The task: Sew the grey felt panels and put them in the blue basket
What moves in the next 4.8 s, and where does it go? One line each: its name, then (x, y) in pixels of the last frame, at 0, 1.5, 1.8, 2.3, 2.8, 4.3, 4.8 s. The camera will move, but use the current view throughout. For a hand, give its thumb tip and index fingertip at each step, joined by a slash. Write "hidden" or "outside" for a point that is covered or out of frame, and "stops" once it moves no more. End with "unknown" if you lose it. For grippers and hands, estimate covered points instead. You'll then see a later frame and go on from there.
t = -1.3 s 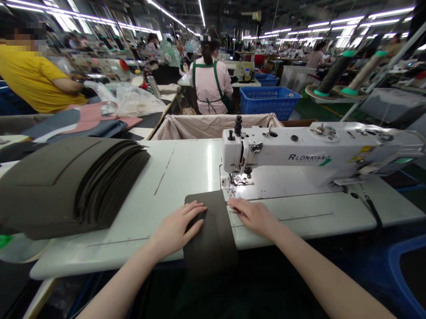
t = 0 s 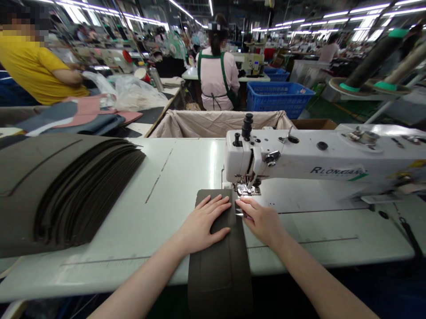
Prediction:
grey felt panel: (218, 250) (217, 223) (217, 212) (215, 191) (214, 179) (212, 165) (165, 217)
left hand: (228, 230)/(233, 205) (228, 232)/(239, 220) (228, 230)/(238, 219) (226, 227)/(236, 217) (226, 218)/(234, 206) (228, 202)/(230, 184) (167, 226)/(178, 212)

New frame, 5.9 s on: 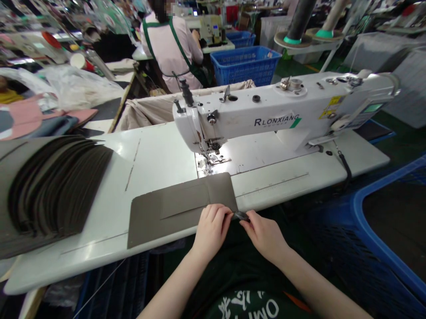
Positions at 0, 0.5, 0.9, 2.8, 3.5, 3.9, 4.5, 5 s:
grey felt panel: hidden hidden hidden hidden outside outside outside (196, 228)
small thread snips: (242, 216) (240, 214) (243, 211) (326, 212) outside outside outside (224, 233)
left hand: (230, 216)/(231, 215) (230, 218)/(232, 217) (170, 241)/(169, 216) unknown
right hand: (244, 222)/(247, 224) (241, 217)/(244, 222) (239, 218)/(238, 205) (318, 207)/(311, 204) (413, 260)/outside (425, 265)/outside outside (216, 249)/(205, 240)

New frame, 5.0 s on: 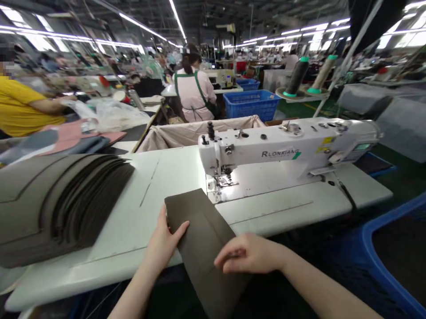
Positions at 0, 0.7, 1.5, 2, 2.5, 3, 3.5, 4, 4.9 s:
grey felt panel: (206, 248) (201, 234) (207, 228) (205, 228) (203, 221) (202, 211) (201, 198) (197, 183) (194, 167)
small thread snips: (234, 254) (222, 201) (222, 201) (222, 202) (222, 201) (221, 201) (221, 200) (221, 200) (224, 201)
left hand: (190, 221)/(176, 202) (204, 218)/(208, 200) unknown
right hand: (226, 271)/(216, 261) (226, 202)/(217, 190) stops

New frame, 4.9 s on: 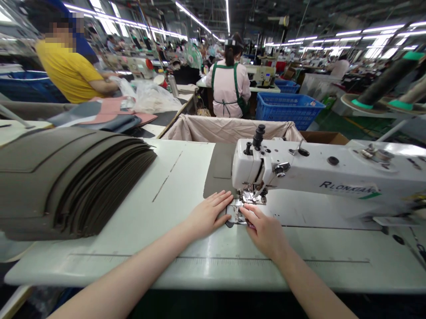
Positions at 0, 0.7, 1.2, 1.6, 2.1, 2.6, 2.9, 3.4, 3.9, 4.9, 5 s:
grey felt panel: (220, 172) (220, 171) (220, 170) (176, 212) (209, 263) (212, 265) (216, 271) (212, 313) outside outside outside
small thread snips: (248, 222) (249, 222) (247, 220) (249, 222) (296, 249) (307, 307) (316, 314) outside outside outside outside
left hand: (231, 217)/(235, 198) (230, 216)/(234, 193) (231, 214)/(232, 192) (179, 217)/(184, 201) (216, 272)/(228, 253) (274, 300)/(280, 291) (274, 286)/(274, 282) outside/(270, 317) outside outside outside
right hand: (250, 223)/(240, 208) (251, 224)/(241, 209) (250, 224)/(241, 209) (252, 225)/(243, 212) (287, 244)/(276, 239) outside/(300, 308) (298, 307)/(292, 283) outside outside outside outside

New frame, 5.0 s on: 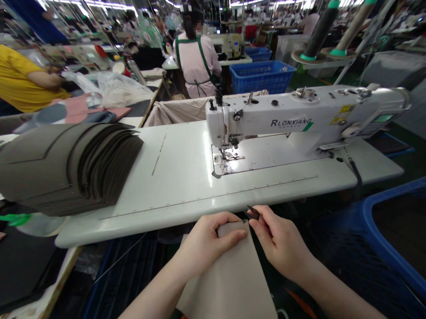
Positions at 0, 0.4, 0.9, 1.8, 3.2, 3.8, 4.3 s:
small thread snips: (255, 214) (254, 218) (254, 218) (254, 218) (255, 221) (271, 214) (263, 218)
left hand: (244, 230)/(244, 229) (243, 226)/(243, 227) (244, 226)/(244, 227) (245, 226)/(244, 227) (252, 232)/(247, 237) (253, 232)/(245, 238) (251, 230)/(248, 232)
right hand: (255, 223)/(251, 214) (257, 227)/(252, 219) (257, 226)/(253, 219) (255, 226)/(251, 220) (258, 227)/(266, 229) (253, 218)/(255, 216) (263, 225)/(265, 221)

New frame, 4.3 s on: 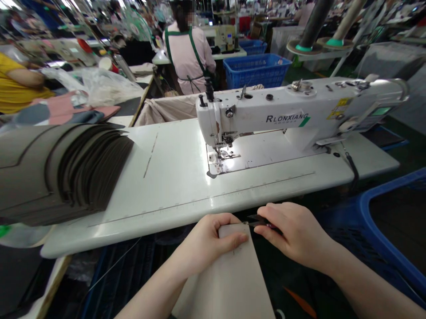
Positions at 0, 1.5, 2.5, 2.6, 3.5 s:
grey felt panel: (224, 279) (238, 238) (139, 205) (144, 207) (171, 219)
small thread snips: (260, 221) (282, 201) (268, 190) (259, 195) (213, 221)
left hand: (247, 235)/(244, 236) (224, 234)/(214, 233) (54, 246)/(61, 227) unknown
right hand: (259, 229)/(262, 223) (265, 207)/(269, 210) (252, 196)/(254, 188) (243, 200)/(244, 195) (198, 234)/(200, 222)

